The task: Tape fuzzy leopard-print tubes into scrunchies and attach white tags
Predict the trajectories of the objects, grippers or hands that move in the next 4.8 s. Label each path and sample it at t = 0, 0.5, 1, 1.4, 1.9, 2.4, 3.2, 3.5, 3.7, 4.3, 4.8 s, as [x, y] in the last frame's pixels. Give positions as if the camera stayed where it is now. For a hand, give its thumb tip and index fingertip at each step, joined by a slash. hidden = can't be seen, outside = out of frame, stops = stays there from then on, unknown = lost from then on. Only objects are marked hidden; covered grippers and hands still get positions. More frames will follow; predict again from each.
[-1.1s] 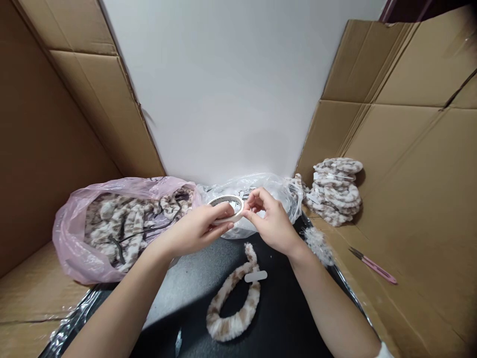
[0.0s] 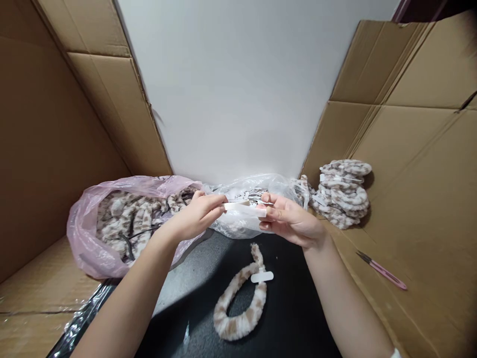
white tape roll: [212, 206] [198, 197] [234, 203] [220, 211] [219, 247] [208, 242] stops
strip of white tape: [244, 209] [250, 197] [251, 226] [251, 253] [311, 163] [282, 228] [279, 233] [278, 233] [272, 233] stops
left hand: [224, 206]/[220, 216] [211, 196]/[208, 206] [239, 215]/[233, 222] [236, 211]/[223, 225] [230, 254]/[222, 262] [241, 267]/[234, 263] [243, 275]/[246, 277] [251, 279]/[251, 273] [254, 276]/[254, 275] [252, 265]/[243, 270] [248, 257]/[248, 270]
right hand: [266, 209]/[267, 203] [282, 192]/[288, 190] [245, 219]/[253, 218] [245, 223]/[244, 230] [296, 193]/[300, 170] [262, 257]/[274, 226] [258, 263]/[271, 235] [260, 261]/[271, 243] [260, 265]/[269, 250] [258, 274]/[271, 239] [256, 272]/[272, 234]

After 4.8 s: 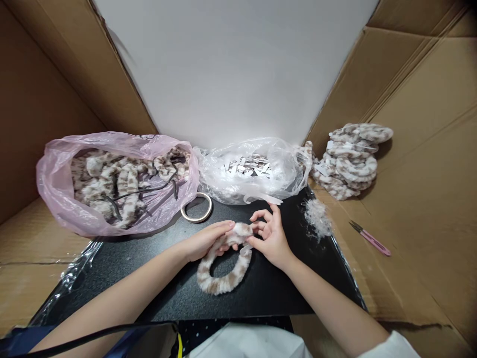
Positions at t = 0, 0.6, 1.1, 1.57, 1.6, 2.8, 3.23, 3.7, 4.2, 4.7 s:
fuzzy leopard-print loop with white tag: [225, 261] [229, 260] [227, 259] [226, 256] [226, 256] [222, 270] [223, 265] [224, 269] [223, 264] [227, 263]
strip of white tape: [263, 198] [262, 197] [269, 198] [282, 198] [282, 198] [251, 212] [262, 204] [257, 201] [258, 232] [246, 260]
left hand: [238, 224]/[238, 234] [239, 232]/[232, 232] [240, 231]/[238, 241] [241, 230]/[230, 240] [242, 231]/[231, 241] [246, 235]/[240, 253] [242, 234]/[239, 247] [243, 237]/[240, 248] [242, 230]/[235, 242] [244, 229]/[234, 246]
right hand: [245, 237]/[265, 202] [247, 242]/[263, 200] [245, 240]/[266, 203] [256, 227]/[277, 203] [256, 228]/[277, 204] [247, 239]/[257, 217] [247, 237]/[263, 212] [245, 238]/[261, 210] [261, 229]/[258, 241] [240, 239]/[244, 254]

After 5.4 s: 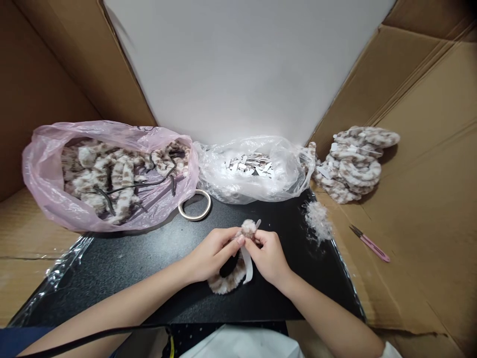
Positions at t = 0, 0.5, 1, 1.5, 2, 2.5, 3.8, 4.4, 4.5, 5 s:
fuzzy leopard-print loop with white tag: [230, 264] [257, 232] [248, 241] [256, 226] [252, 228] [254, 230] [253, 231] [239, 235] [241, 236] [245, 235]
strip of white tape: [247, 262] [248, 240] [252, 220] [255, 205] [253, 206] [254, 208] [253, 212] [251, 210] [254, 211] [257, 213]
left hand: [245, 237]/[241, 253] [258, 229]/[247, 245] [252, 229]/[259, 232] [252, 222]/[261, 225] [258, 227]/[253, 231] [256, 225]/[253, 229] [256, 221]/[244, 230] [252, 225]/[250, 224] [252, 225]/[252, 226] [252, 226]/[254, 230]
right hand: [241, 238]/[243, 251] [260, 206]/[258, 210] [249, 223]/[243, 220] [254, 210]/[264, 199] [255, 215]/[266, 201] [255, 215]/[265, 204] [251, 219]/[260, 208] [252, 220]/[263, 204] [255, 216]/[264, 204] [259, 212]/[270, 207]

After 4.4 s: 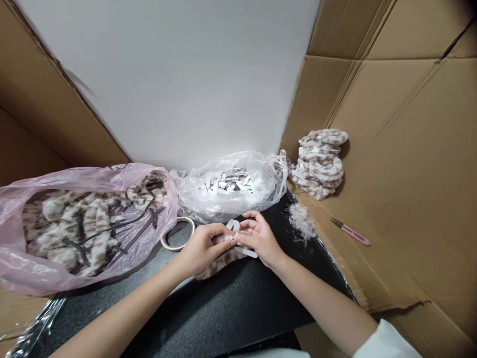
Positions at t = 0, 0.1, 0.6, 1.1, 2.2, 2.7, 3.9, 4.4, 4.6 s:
fuzzy leopard-print loop with white tag: [225, 256] [227, 256] [232, 254] [224, 260] [215, 261] [237, 253] [240, 253] [236, 250] [237, 251]
strip of white tape: [234, 227] [237, 227] [240, 228] [239, 228] [226, 251] [228, 262] [238, 230] stops
left hand: [237, 242]/[236, 241] [237, 242]/[237, 243] [237, 243]/[240, 247] [236, 240]/[230, 242] [233, 233]/[229, 248] [232, 249]/[226, 253] [229, 246]/[237, 245] [237, 247]/[237, 249] [239, 246]/[239, 247]
right hand: [235, 237]/[245, 218] [238, 232]/[246, 218] [241, 228]/[252, 219] [238, 234]/[249, 223] [237, 248]/[238, 240] [236, 237]/[236, 242] [235, 235]/[239, 242] stops

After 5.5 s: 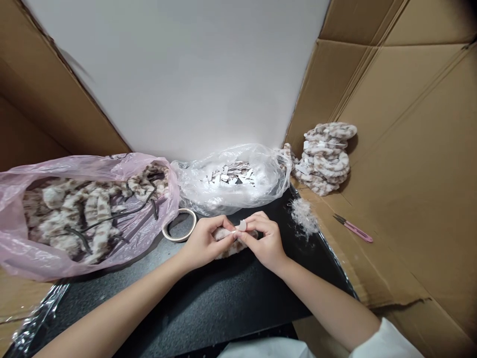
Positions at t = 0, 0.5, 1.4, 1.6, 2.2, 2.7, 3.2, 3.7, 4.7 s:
fuzzy leopard-print loop with white tag: [230, 244] [226, 245] [223, 250] [222, 250] [230, 258] [229, 253] [205, 245] stops
strip of white tape: [241, 227] [238, 233] [231, 238] [231, 236] hidden hidden hidden hidden hidden
left hand: [238, 234]/[230, 237] [238, 230]/[236, 233] [235, 238]/[233, 233] [237, 236]/[233, 231] [234, 234]/[233, 232] [231, 228]/[226, 238] [236, 225]/[231, 243] [235, 245]/[231, 257] [236, 227]/[229, 244]
right hand: [236, 231]/[237, 236] [235, 232]/[237, 240] [235, 238]/[229, 238] [238, 234]/[233, 232] [237, 229]/[244, 226] [248, 209]/[241, 219] [243, 224]/[242, 213] [238, 232]/[231, 232] [248, 236]/[244, 225]

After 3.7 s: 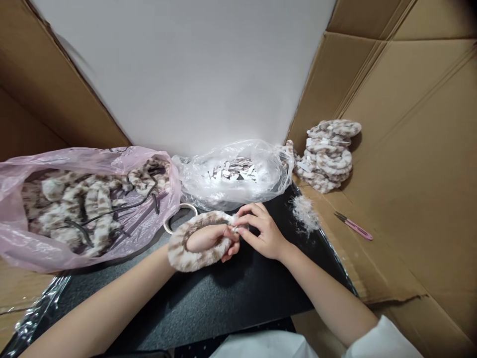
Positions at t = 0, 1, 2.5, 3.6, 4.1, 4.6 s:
fuzzy leopard-print loop with white tag: [201, 241] [203, 241] [235, 249] [228, 251] [317, 145] [335, 128]
left hand: [237, 240]/[233, 252] [238, 222]/[231, 239] [234, 225]/[229, 240] [229, 231]/[229, 241] [219, 219]/[229, 197] [214, 213]/[225, 199]
right hand: [240, 228]/[234, 227] [251, 231]/[247, 220] [244, 215]/[237, 249] [239, 234]/[242, 248] [305, 154]/[296, 156] [343, 132]/[344, 125]

